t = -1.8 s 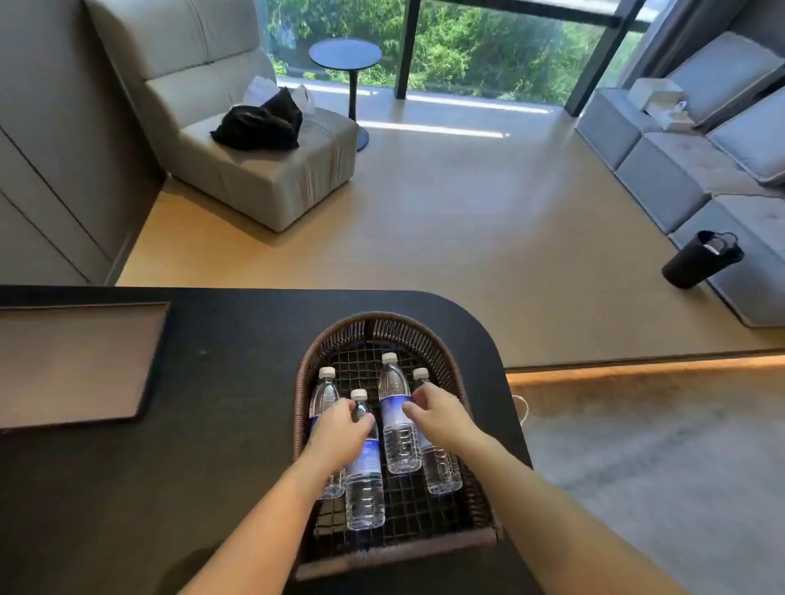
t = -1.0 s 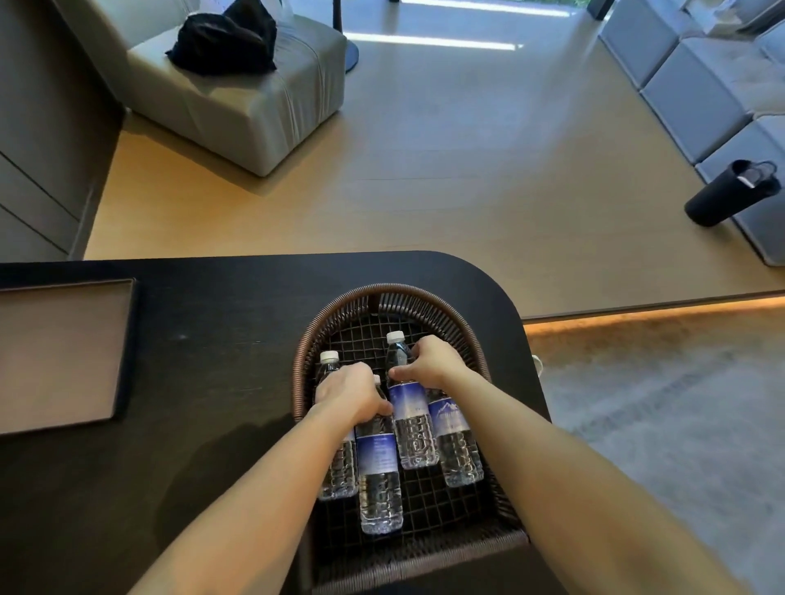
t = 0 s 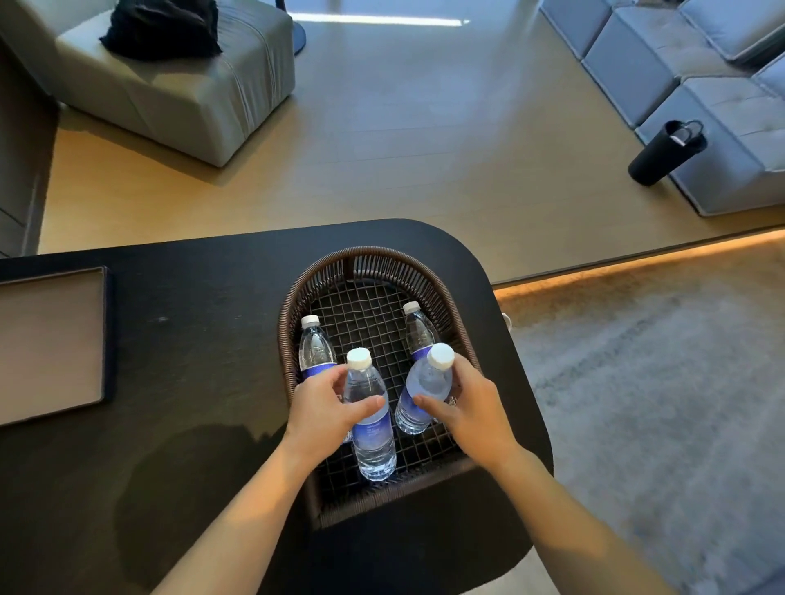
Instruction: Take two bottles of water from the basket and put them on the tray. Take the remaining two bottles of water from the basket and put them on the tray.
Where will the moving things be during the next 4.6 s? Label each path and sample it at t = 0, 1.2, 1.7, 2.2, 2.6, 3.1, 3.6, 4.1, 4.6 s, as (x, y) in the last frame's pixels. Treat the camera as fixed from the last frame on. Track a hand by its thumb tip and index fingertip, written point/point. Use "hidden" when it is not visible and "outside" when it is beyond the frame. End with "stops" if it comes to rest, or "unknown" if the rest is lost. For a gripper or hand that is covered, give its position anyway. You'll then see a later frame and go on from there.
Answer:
clear water bottle with blue label: (369, 417) outside outside outside outside outside outside stops
clear water bottle with blue label: (424, 391) outside outside outside outside outside stops
left hand: (380, 403)/(369, 374) outside outside outside outside outside outside outside (240, 534)/(233, 488)
right hand: (416, 396)/(428, 359) outside outside outside outside outside outside (71, 470)/(114, 417) (344, 512)/(381, 458)

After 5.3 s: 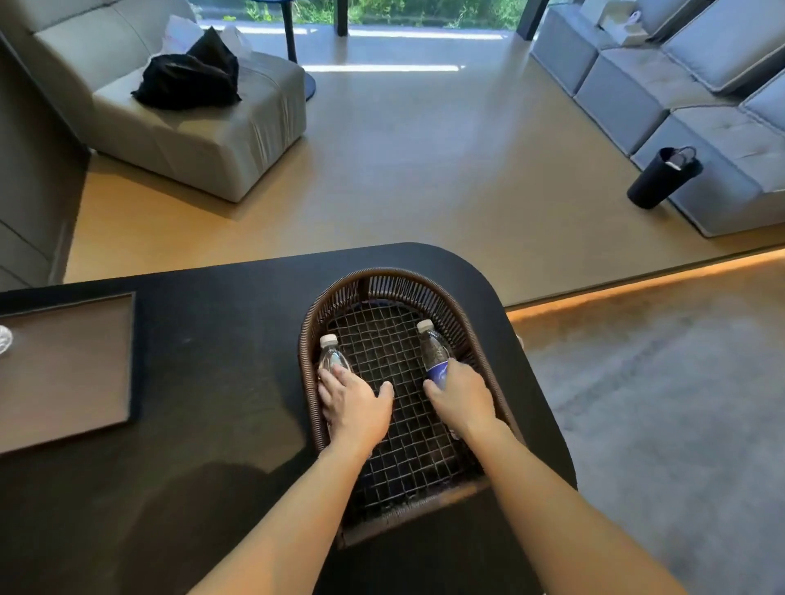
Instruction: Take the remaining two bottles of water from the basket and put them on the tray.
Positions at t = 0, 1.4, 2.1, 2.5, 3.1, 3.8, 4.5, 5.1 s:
clear water bottle with blue label: (336, 388) (390, 423) (252, 577) outside outside outside outside outside
clear water bottle with blue label: (442, 377) (431, 418) (392, 467) (234, 511) outside outside outside outside
left hand: (385, 381)/(327, 363) (405, 414)/(387, 387) (280, 593)/(231, 516) outside outside outside outside outside
right hand: (423, 380)/(440, 378) (416, 422)/(430, 386) (356, 586)/(401, 511) outside/(165, 568) outside outside outside outside

